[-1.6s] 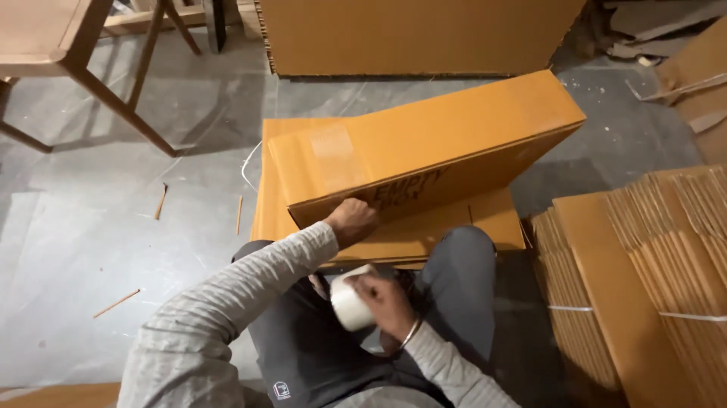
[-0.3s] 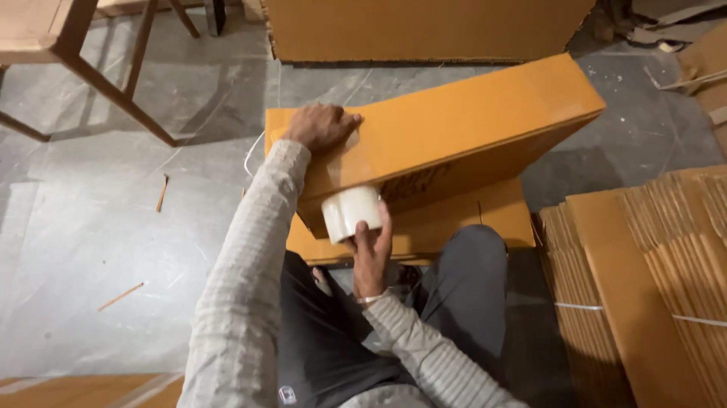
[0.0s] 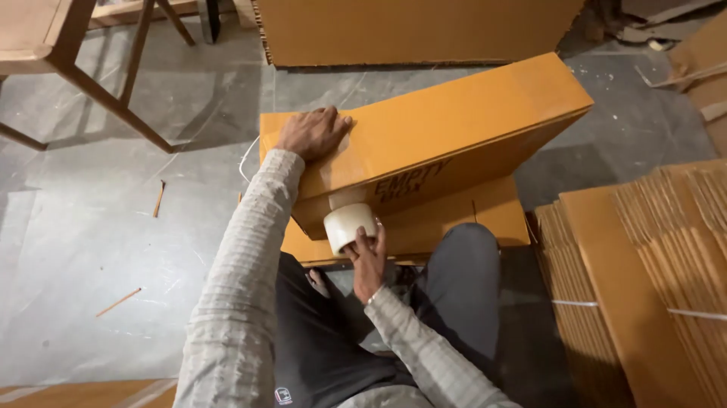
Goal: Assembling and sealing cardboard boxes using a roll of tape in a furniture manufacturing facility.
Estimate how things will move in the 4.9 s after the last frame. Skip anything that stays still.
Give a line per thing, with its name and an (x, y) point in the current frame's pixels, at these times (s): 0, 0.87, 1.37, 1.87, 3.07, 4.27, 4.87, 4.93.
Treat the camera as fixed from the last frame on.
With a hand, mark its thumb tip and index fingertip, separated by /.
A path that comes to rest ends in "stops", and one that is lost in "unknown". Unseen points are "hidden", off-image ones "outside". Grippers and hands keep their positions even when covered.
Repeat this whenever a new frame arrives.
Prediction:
long narrow cardboard box: (432, 147) (417, 145) (426, 154) (406, 121) (393, 145) (367, 202) (382, 198) (385, 201)
roll of clear packing tape: (351, 228) (360, 233) (406, 246) (477, 195) (571, 229) (471, 195) (480, 196) (479, 198)
left hand: (348, 125)/(335, 123) (334, 154)/(330, 124) (352, 129)/(335, 132) (364, 136)/(376, 107) (332, 99)/(335, 91) (349, 163)/(368, 142) (262, 198)/(231, 177) (266, 188)/(234, 174)
right hand: (364, 234)/(374, 219) (372, 236)/(382, 217) (418, 252)/(423, 229) (511, 192)/(507, 180) (620, 247)/(616, 226) (462, 184)/(460, 169) (473, 186)/(467, 178) (472, 187)/(466, 178)

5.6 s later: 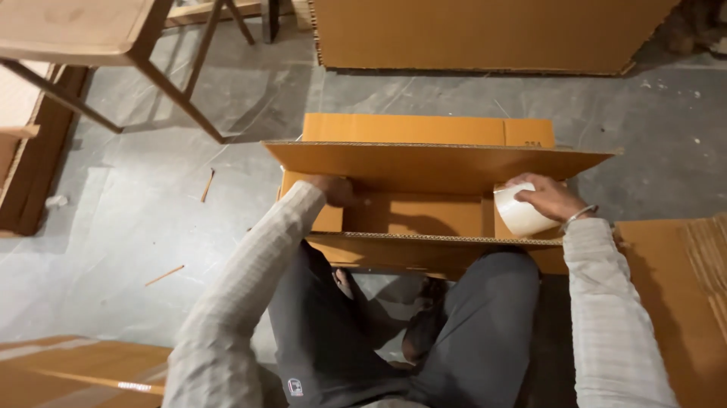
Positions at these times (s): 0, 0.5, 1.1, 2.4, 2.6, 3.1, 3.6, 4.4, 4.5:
long narrow cardboard box: (426, 204) (400, 189) (399, 198) (394, 206) (395, 206) (395, 216) (388, 217) (422, 214) (425, 212)
roll of clear packing tape: (524, 210) (553, 158) (498, 217) (483, 120) (486, 125) (477, 180) (535, 180) (399, 135) (340, 84)
left hand: (369, 206)/(350, 202) (397, 218)/(387, 200) (405, 206)/(403, 177) (413, 249)/(421, 188) (413, 250)/(421, 191) (404, 251)/(402, 236) (417, 236)/(417, 198) (417, 239)/(416, 205) (412, 239)/(415, 210)
right hand: (518, 195)/(511, 185) (564, 163)/(550, 145) (489, 223)/(488, 207) (463, 119)/(458, 113) (464, 126)/(461, 120) (453, 204)/(448, 186) (547, 174)/(556, 162) (414, 136)/(415, 109) (357, 123)/(361, 84)

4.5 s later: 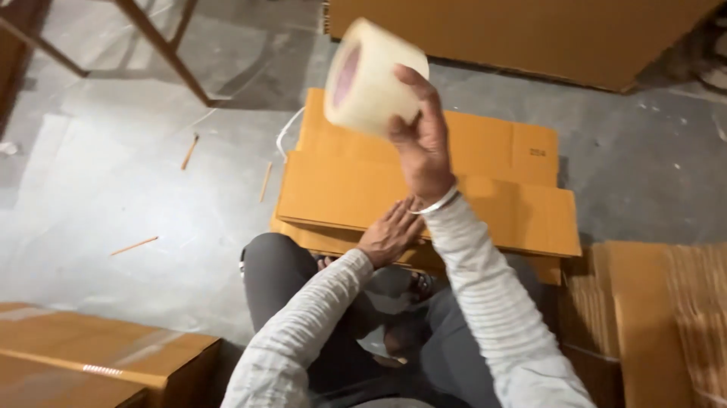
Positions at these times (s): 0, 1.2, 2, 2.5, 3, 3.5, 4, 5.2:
long narrow cardboard box: (426, 210) (391, 209) (391, 211) (392, 207) (382, 215) (382, 215) (382, 215) (375, 215)
roll of clear packing tape: (375, 79) (478, 227) hidden hidden (525, 229) (552, 227) (548, 248) (547, 251)
left hand: (417, 240)/(423, 212) (565, 201)/(570, 194) (605, 229)/(603, 227) outside/(714, 167) (558, 149)/(556, 143) (553, 195)/(544, 197) (525, 152)/(512, 152) (508, 185)/(496, 175)
right hand: (388, 124)/(397, 83) (496, 204)/(495, 200) (503, 215)/(502, 210) (499, 217)/(496, 217) (548, 212)/(533, 207) (566, 229)/(590, 201) (556, 244)/(573, 228) (551, 246)/(572, 233)

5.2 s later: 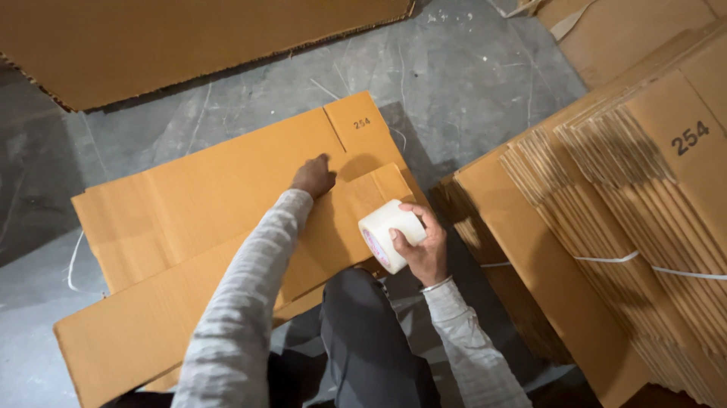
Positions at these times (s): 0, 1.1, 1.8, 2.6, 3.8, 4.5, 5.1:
long narrow cardboard box: (239, 283) (251, 269) (261, 258) (254, 269) (264, 257) (265, 249) (263, 241)
roll of clear packing tape: (392, 236) (393, 227) (388, 250) hidden (421, 271) (385, 236) (401, 235)
left hand: (343, 175)/(330, 168) (374, 255)/(334, 187) (370, 247)/(331, 181) (418, 260)/(417, 250) (353, 257)/(343, 194) (323, 213)/(316, 154) (321, 213)/(313, 155)
right hand: (391, 230)/(402, 206) (396, 225)/(412, 206) (385, 253)/(387, 246) (385, 253)/(389, 249) (427, 266)/(429, 254) (366, 258)/(355, 245) (377, 249)/(373, 238)

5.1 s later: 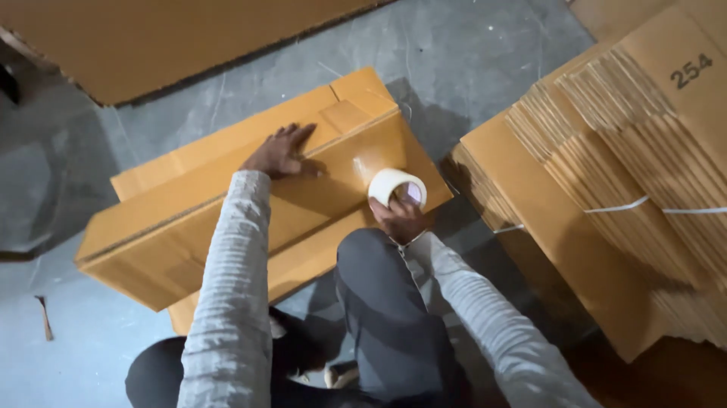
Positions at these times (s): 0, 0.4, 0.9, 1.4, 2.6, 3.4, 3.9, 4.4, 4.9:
long narrow cardboard box: (267, 204) (262, 201) (247, 217) (246, 230) (279, 171) (279, 171) (302, 165) (274, 164) (270, 168)
roll of clear packing tape: (396, 193) (359, 163) (401, 178) (351, 107) (311, 182) (221, 266) (235, 263) (232, 259) (239, 259)
left hand: (319, 176)/(310, 124) (317, 176)/(307, 124) (324, 201)/(298, 145) (335, 217)/(309, 161) (308, 175)/(301, 160) (192, 182)/(175, 177) (216, 197)/(211, 198) (209, 173)/(207, 177) (196, 238)/(194, 214)
right hand: (375, 207)/(370, 197) (349, 195)/(338, 184) (386, 200)/(377, 187) (329, 133)/(327, 128) (311, 194)/(306, 145) (213, 276)/(209, 246) (233, 276)/(230, 247) (229, 262)/(230, 241) (234, 263)/(241, 230)

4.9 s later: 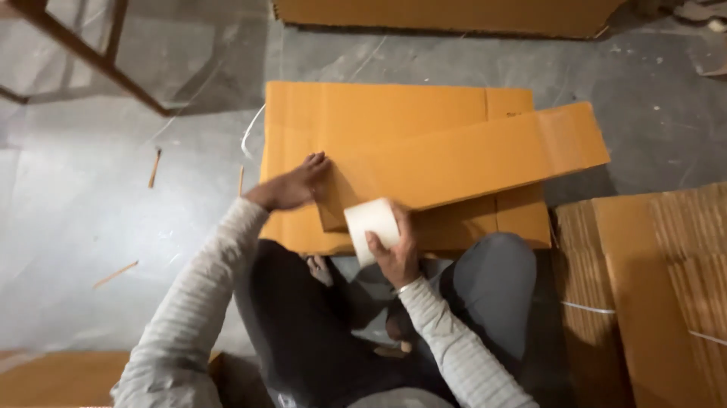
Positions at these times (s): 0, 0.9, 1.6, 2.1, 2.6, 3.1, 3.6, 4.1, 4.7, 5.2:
long narrow cardboard box: (454, 168) (462, 184) (448, 169) (442, 165) (448, 165) (459, 160) (452, 156) (448, 156) (444, 158) (436, 171)
roll of clear packing tape: (373, 230) (368, 242) (361, 256) (360, 285) (374, 265) (365, 209) (374, 226) (361, 251) (374, 236) (367, 211)
left hand: (331, 186)/(332, 163) (348, 228)/(325, 166) (382, 251)/(389, 237) (376, 229)/(369, 230) (385, 203)/(396, 184) (372, 143)/(374, 119) (360, 132)/(363, 114) (360, 131)/(364, 114) (355, 133)/(360, 115) (303, 149)/(307, 142)
right hand: (367, 232)/(385, 205) (362, 236)/(365, 231) (374, 248)/(374, 238) (358, 265)/(358, 263) (386, 255)/(389, 242) (377, 205)/(393, 196) (364, 227)/(374, 211) (345, 269)/(333, 261) (358, 245)/(351, 237) (353, 240)/(337, 231)

